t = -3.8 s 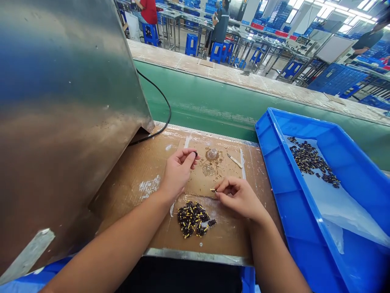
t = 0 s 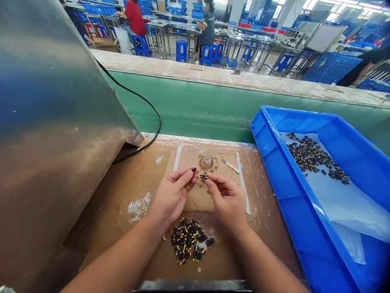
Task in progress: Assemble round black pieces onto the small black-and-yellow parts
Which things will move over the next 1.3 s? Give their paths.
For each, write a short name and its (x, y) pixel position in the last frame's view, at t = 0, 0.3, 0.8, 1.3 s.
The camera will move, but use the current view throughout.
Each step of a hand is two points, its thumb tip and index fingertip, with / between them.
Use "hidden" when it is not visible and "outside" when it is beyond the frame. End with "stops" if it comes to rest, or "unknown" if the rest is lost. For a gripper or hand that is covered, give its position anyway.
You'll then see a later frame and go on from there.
round black piece: (194, 170) (197, 173) (198, 175) (200, 176)
left hand: (195, 173)/(193, 169) (197, 175)/(195, 174) (198, 177)/(197, 175) (201, 180)/(199, 178)

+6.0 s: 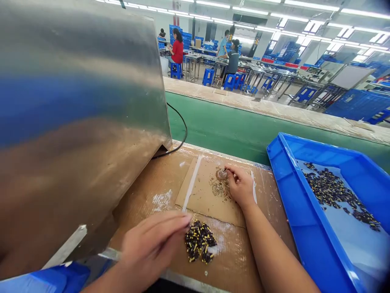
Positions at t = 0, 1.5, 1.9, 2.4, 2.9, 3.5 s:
round black piece: hidden (206, 180) (210, 182) (207, 178) (208, 181) (212, 186)
small black-and-yellow part: (225, 169) (233, 171) (222, 188) (232, 173) (222, 190) (216, 191)
left hand: (192, 224)/(194, 214) (208, 180)/(206, 177) (211, 184)/(209, 184) (207, 179)/(205, 181) (209, 182)/(207, 182) (212, 187)/(212, 187)
right hand: (229, 171)/(225, 167) (234, 171)/(234, 170) (224, 189)/(224, 188) (244, 178)/(244, 176) (224, 195)/(224, 188) (217, 199)/(219, 192)

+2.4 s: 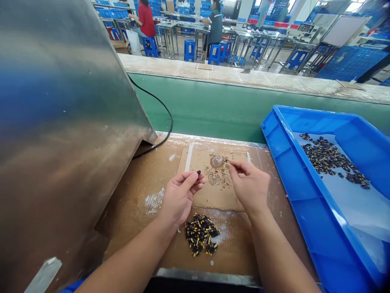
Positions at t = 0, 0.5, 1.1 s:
round black piece: (199, 173) (200, 175) (205, 181)
small black-and-yellow part: (226, 161) (217, 183) (210, 186)
left hand: (198, 174)/(198, 176) (201, 178)/(200, 177) (205, 183)/(205, 182)
right hand: (240, 166)/(240, 162) (219, 188)/(219, 180) (213, 194)/(213, 187)

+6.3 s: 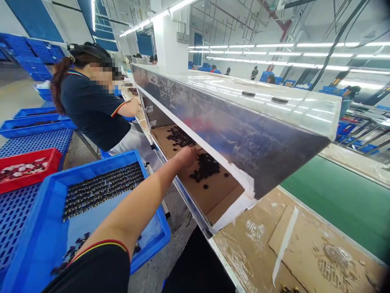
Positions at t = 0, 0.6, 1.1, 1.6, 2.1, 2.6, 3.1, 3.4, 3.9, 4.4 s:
round black piece: hidden hidden hidden (349, 275) (337, 255) (361, 276) (355, 269) (357, 271) (361, 274) (362, 276)
small black-and-yellow part: hidden (365, 260) (353, 256) (351, 254) (378, 265) outside outside (370, 287) stops

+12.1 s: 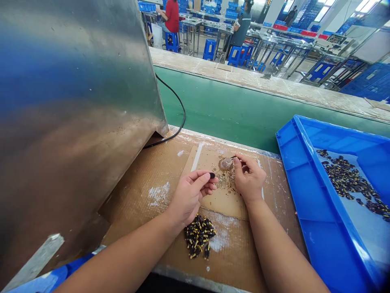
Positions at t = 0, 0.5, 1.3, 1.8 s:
round black piece: (212, 175) (213, 174) (220, 180) (221, 181)
small black-and-yellow part: (233, 157) (232, 176) (230, 188) (228, 189)
left hand: (213, 175)/(211, 176) (214, 176)/(213, 175) (222, 183)/(219, 181) (224, 184)/(220, 181)
right hand: (237, 160)/(234, 155) (237, 174)/(236, 171) (234, 188)/(233, 187) (233, 191)/(232, 187)

